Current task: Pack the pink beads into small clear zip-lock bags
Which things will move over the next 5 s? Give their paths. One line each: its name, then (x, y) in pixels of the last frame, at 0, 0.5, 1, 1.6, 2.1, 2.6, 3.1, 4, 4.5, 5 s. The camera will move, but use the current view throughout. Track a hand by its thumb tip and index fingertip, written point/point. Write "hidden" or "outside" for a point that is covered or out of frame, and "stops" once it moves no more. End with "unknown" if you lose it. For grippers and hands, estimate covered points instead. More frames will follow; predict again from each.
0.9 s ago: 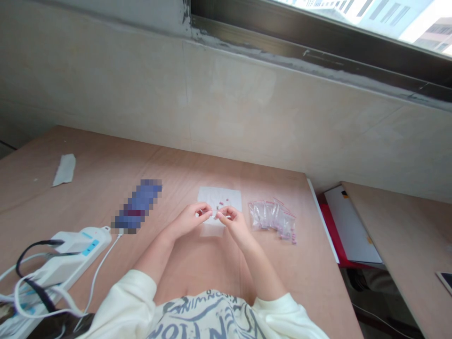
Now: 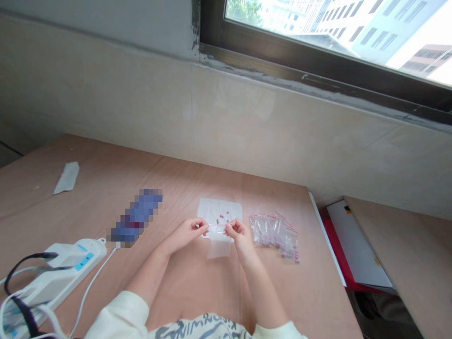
small clear zip-lock bag: (219, 242) (213, 236) (224, 186) stops
small clear zip-lock bag: (289, 244) (289, 244) (289, 244) (285, 236) (295, 245) (235, 244) (220, 243) (218, 239) (218, 239) (220, 230)
left hand: (210, 226)/(209, 234) (206, 219)/(204, 226) (193, 220)/(194, 226) (196, 221)/(195, 226) (197, 222)/(196, 226) (224, 238)/(229, 234) (218, 240)/(210, 241) (218, 234)/(211, 241) (209, 229)/(203, 235) (210, 228)/(210, 232)
right hand: (226, 224)/(229, 231) (219, 228)/(220, 231) (229, 185)/(232, 183) (287, 242)/(288, 239) (300, 244)/(301, 245) (235, 237)/(235, 237) (224, 236)/(226, 241) (221, 234)/(222, 241) (228, 235)/(230, 240) (225, 229)/(220, 228)

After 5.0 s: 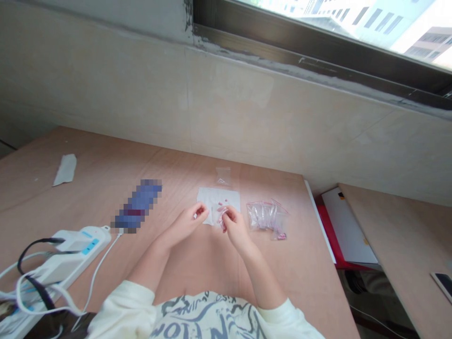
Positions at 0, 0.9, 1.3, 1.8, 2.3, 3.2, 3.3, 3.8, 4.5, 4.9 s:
small clear zip-lock bag: (218, 214) (202, 213) (202, 213) (206, 213) (211, 212) (211, 231) (211, 229) (213, 230) (213, 218) (225, 178)
left hand: (209, 213)/(209, 217) (194, 214)/(190, 217) (195, 211)/(188, 215) (198, 210)/(193, 216) (204, 210)/(200, 216) (208, 215)/(208, 219) (208, 214)/(207, 218) (215, 209)/(212, 217) (211, 200)/(209, 207) (197, 201)/(198, 203)
right hand: (223, 214)/(218, 213) (216, 214)/(216, 217) (217, 215)/(216, 219) (217, 214)/(217, 218) (220, 212)/(219, 215) (223, 217)/(224, 221) (222, 217)/(222, 220) (217, 210)/(217, 213) (219, 203)/(218, 208) (228, 179)/(228, 181)

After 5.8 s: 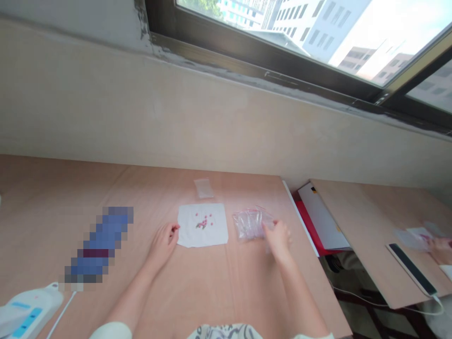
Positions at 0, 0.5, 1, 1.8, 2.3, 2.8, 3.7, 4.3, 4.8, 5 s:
small clear zip-lock bag: (268, 226) (269, 232) (201, 242) (191, 245) (197, 240) (181, 238) (184, 234) (189, 232) stops
left hand: (177, 231)/(179, 229) (178, 232)/(179, 229) (192, 243)/(196, 239) (191, 242)/(186, 247) (193, 240)/(188, 245) (174, 239)/(170, 246) (176, 229)/(169, 235) (187, 231)/(190, 231) (195, 230)/(190, 234) (195, 229)/(191, 234)
right hand: (264, 222)/(273, 222) (275, 239)/(270, 235) (213, 236)/(203, 237) (193, 237)/(194, 245) (202, 236)/(196, 231) (197, 232)/(198, 231) (196, 236)/(199, 240) (197, 233)/(200, 237) stops

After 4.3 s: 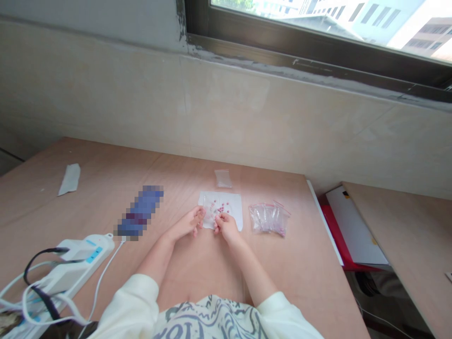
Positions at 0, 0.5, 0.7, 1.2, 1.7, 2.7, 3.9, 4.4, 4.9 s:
small clear zip-lock bag: (208, 213) (207, 214) (208, 214) (222, 206) (220, 211) (218, 211) (217, 229) stops
left hand: (206, 210)/(208, 213) (213, 213)/(209, 215) (213, 212)/(209, 215) (200, 206)/(201, 205) (175, 274)/(181, 269) (212, 212)/(217, 210) (219, 215)/(214, 223) (217, 215)/(216, 222) (214, 216)/(214, 222)
right hand: (214, 216)/(216, 220) (215, 215)/(216, 219) (215, 215)/(217, 219) (229, 210)/(228, 212) (231, 214)/(231, 213) (228, 216)/(229, 212) unknown

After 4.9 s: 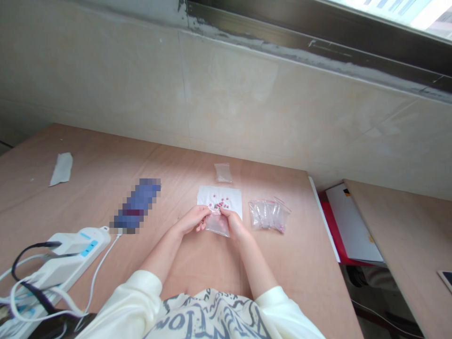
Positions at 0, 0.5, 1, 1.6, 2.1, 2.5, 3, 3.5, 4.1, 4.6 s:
small clear zip-lock bag: (218, 223) (218, 228) (216, 228) (218, 221) (225, 169) (222, 172) stops
small clear zip-lock bag: (280, 217) (280, 217) (280, 217) (280, 217) (280, 217) (280, 217) (281, 219) (282, 223) (221, 214) (218, 215)
left hand: (214, 211)/(213, 218) (215, 208)/(210, 213) (219, 209)/(215, 216) (217, 203)/(211, 211) (196, 196)/(198, 200) (196, 199)/(198, 202) (196, 200)/(198, 202) (199, 199)/(198, 200) (217, 216)/(219, 217) (218, 212)/(217, 217)
right hand: (219, 206)/(214, 214) (223, 211)/(229, 215) (221, 207)/(224, 211) (222, 204)/(224, 210) (230, 169)/(229, 171) (226, 172)/(227, 168) (273, 206)/(281, 204) (294, 217)/(287, 213) (231, 207)/(225, 207) (220, 208)/(220, 216)

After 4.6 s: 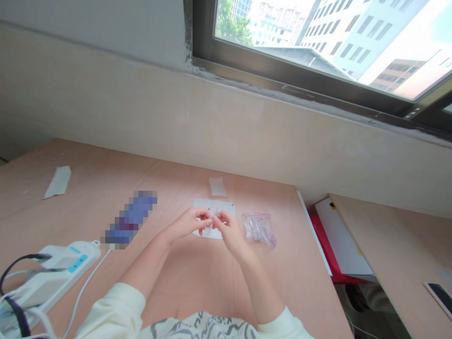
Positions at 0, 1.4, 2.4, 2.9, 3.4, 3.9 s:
small clear zip-lock bag: (213, 225) (215, 219) (201, 225) (203, 221) (206, 221) (210, 221)
left hand: (213, 222)/(211, 227) (205, 217)/(204, 222) (191, 224)/(184, 227) (197, 222)/(192, 229) (200, 221)/(195, 223) (199, 226)/(196, 226)
right hand: (214, 217)/(215, 225) (221, 221)/(216, 216) (212, 224)/(213, 228) (213, 220)/(214, 227) (214, 218)/(214, 224) (218, 216)/(218, 220)

